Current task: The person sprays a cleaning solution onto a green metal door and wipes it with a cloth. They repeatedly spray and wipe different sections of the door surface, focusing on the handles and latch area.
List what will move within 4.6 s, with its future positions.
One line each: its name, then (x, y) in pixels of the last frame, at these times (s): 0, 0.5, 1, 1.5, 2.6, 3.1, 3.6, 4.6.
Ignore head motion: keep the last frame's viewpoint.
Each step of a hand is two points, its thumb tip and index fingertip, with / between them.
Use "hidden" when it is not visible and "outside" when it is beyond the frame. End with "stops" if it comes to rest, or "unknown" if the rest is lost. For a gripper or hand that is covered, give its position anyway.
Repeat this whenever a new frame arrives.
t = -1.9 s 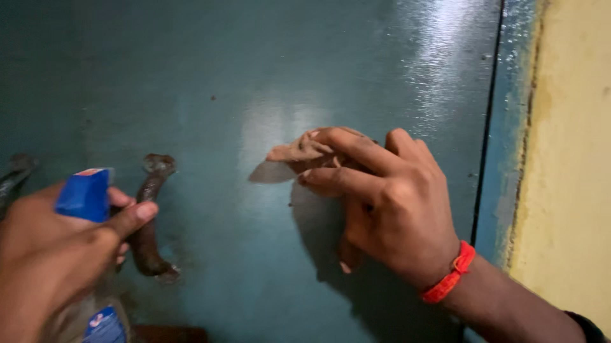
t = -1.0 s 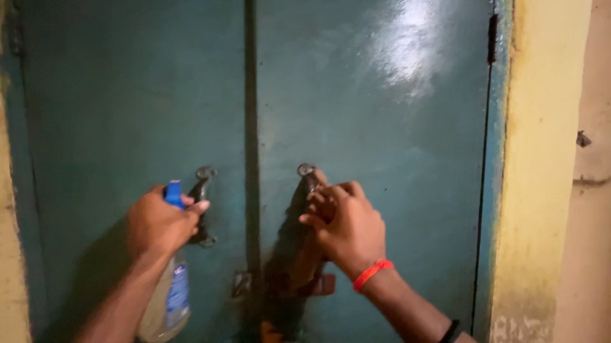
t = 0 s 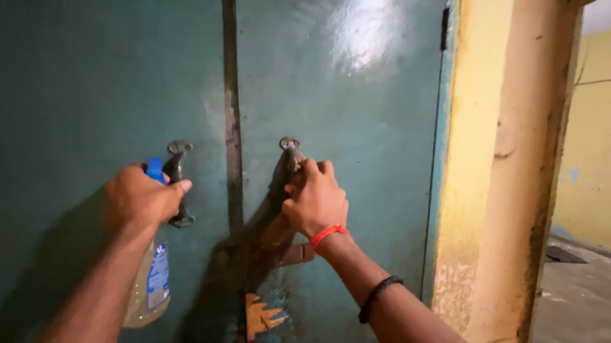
clear spray bottle with blue nozzle: (153, 252) (154, 257) (151, 259) (149, 261) (137, 268) (137, 270) (130, 261) (130, 247)
brown cloth: (289, 210) (292, 216) (289, 215) (305, 226) (299, 226) stops
green door leaf with dark handle: (110, 148) (95, 142) (98, 141) (104, 139) (90, 132) (101, 139) (126, 139) (118, 122)
left hand: (188, 187)/(163, 186) (183, 189)/(159, 190) (183, 189)/(166, 197) (179, 190)/(160, 195) (170, 194)/(146, 194) (169, 192)/(146, 191) (168, 196)/(146, 195) (166, 193)/(141, 196)
right hand: (289, 192)/(302, 171) (296, 195)/(308, 178) (292, 197)/(304, 175) (306, 201)/(317, 178) (301, 200)/(314, 177) (298, 194)/(310, 173) stops

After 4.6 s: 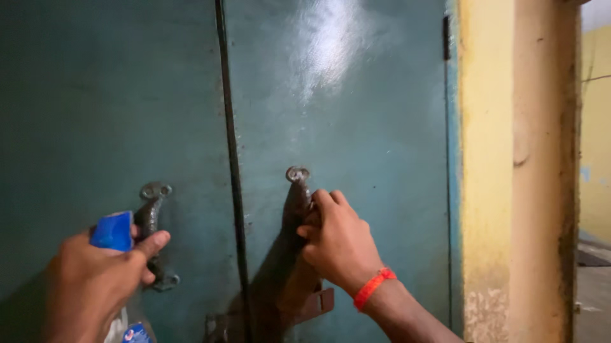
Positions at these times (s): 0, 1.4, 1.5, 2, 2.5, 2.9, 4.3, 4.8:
clear spray bottle with blue nozzle: (119, 310) (150, 320) (142, 323) (147, 319) (149, 306) (152, 233) (263, 102) (150, 82)
brown cloth: (305, 267) (336, 289) (325, 285) (297, 270) (286, 269) (289, 271) hidden hidden
green door leaf with rusty hasp: (344, 167) (360, 176) (353, 175) (345, 175) (345, 175) (350, 163) (355, 93) (355, 93)
green door leaf with dark handle: (110, 167) (85, 187) (86, 183) (91, 188) (104, 185) (98, 150) (74, 123) (74, 123)
left hand: (160, 243)/(133, 248) (173, 235)/(155, 253) (174, 233)/(162, 248) (180, 232)/(169, 245) (186, 229)/(171, 240) (185, 230)/(171, 242) (275, 59)/(272, 63) (150, 32)/(150, 34)
right hand: (308, 235)/(317, 212) (330, 245)/(342, 233) (320, 241)/(329, 226) (296, 233)/(308, 215) (291, 233)/(303, 213) (291, 233)/(303, 211) unknown

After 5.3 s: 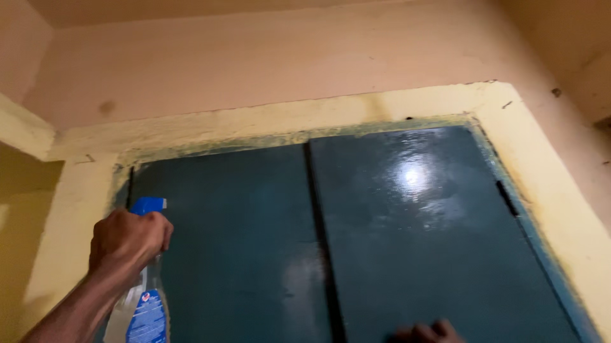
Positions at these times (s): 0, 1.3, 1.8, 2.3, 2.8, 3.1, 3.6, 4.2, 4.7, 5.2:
clear spray bottle with blue nozzle: (143, 286) (68, 285) (143, 275) (270, 274) (353, 316) (379, 311) (366, 280) (365, 273) (374, 273) (393, 275)
brown cloth: (406, 336) (208, 270) (266, 293) (412, 337) (480, 263) outside (467, 288) (449, 225) (469, 268) outside
left hand: (160, 238)/(159, 247) (109, 215)/(100, 232) (169, 211)/(168, 231) (288, 210)/(284, 222) (361, 243)/(360, 255) (379, 250)/(384, 257) (361, 236)/(367, 234) (368, 227)/(370, 227) (374, 231)/(379, 231) (391, 228)/(397, 228)
right hand: outside/(408, 316) (221, 297)/(196, 282) (291, 300)/(271, 319) outside (506, 279)/(475, 262) outside (490, 323)/(460, 313) (469, 250)/(448, 236) (488, 275)/(475, 286) outside

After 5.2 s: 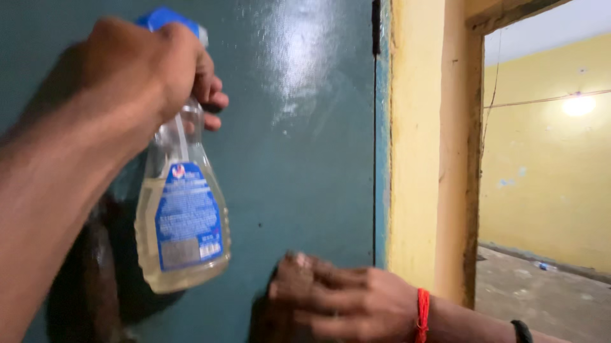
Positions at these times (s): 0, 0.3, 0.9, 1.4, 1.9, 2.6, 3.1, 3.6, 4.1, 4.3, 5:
clear spray bottle with blue nozzle: (178, 167) (171, 157) (84, 168) (164, 264) outside outside outside outside outside outside outside
brown cloth: (294, 286) (311, 156) (269, 272) (319, 156) (323, 164) (322, 170) (323, 173) (324, 173) (305, 244) outside outside
left hand: (192, 83)/(207, 86) (181, 59)/(190, 79) (121, 75)/(127, 76) (181, 179)/(182, 175) outside outside outside outside outside outside outside
right hand: (322, 307)/(295, 300) (342, 164)/(318, 152) (300, 287)/(275, 295) (344, 184)/(345, 136) (350, 187)/(343, 150) (351, 191)/(345, 153) (353, 195)/(345, 156) (352, 194)/(347, 158) (325, 268)/(328, 235) outside outside

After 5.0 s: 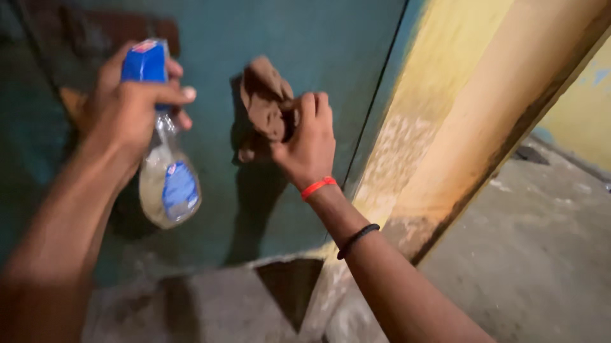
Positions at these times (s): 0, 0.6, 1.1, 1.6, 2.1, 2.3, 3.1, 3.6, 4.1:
clear spray bottle with blue nozzle: (162, 148) (182, 192) (200, 207) (137, 216) (134, 206) (144, 191) (151, 187) (146, 186) (145, 185)
brown cloth: (265, 103) (279, 147) (280, 136) (256, 118) (256, 98) (234, 161) (266, 178) (218, 196) (220, 183)
left hand: (183, 93)/(167, 66) (185, 135)/(187, 133) (214, 152)/(203, 155) (146, 163)/(118, 154) (148, 163)/(140, 144) (151, 155)/(145, 141) (156, 159)/(149, 148) (144, 156)/(149, 155) (143, 153)/(146, 149)
right hand: (279, 120)/(294, 103) (269, 156)/(295, 137) (284, 164)/(306, 137) (276, 113)/(291, 99) (256, 104)/(272, 88) (242, 172)/(245, 163) (269, 186)/(276, 173) (237, 206)/(223, 182) (244, 203)/(224, 175)

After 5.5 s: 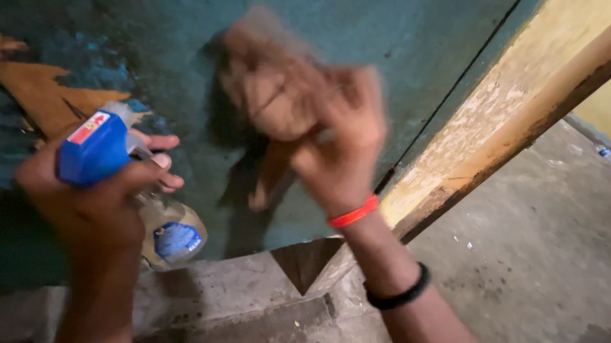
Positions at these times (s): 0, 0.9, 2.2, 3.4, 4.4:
clear spray bottle with blue nozzle: (148, 200) (105, 269) (15, 216) (279, 232) (292, 245)
brown cloth: (277, 91) (341, 121) outside (373, 141) (404, 136)
left hand: (143, 152)/(147, 150) (110, 245)/(102, 237) (43, 196)/(44, 176) (300, 215)/(296, 202) (305, 223)/(304, 207)
right hand: (308, 124)/(300, 85) (350, 153)/(352, 107) (99, 78)/(70, 23) (355, 149)/(388, 135) (387, 141)/(414, 139)

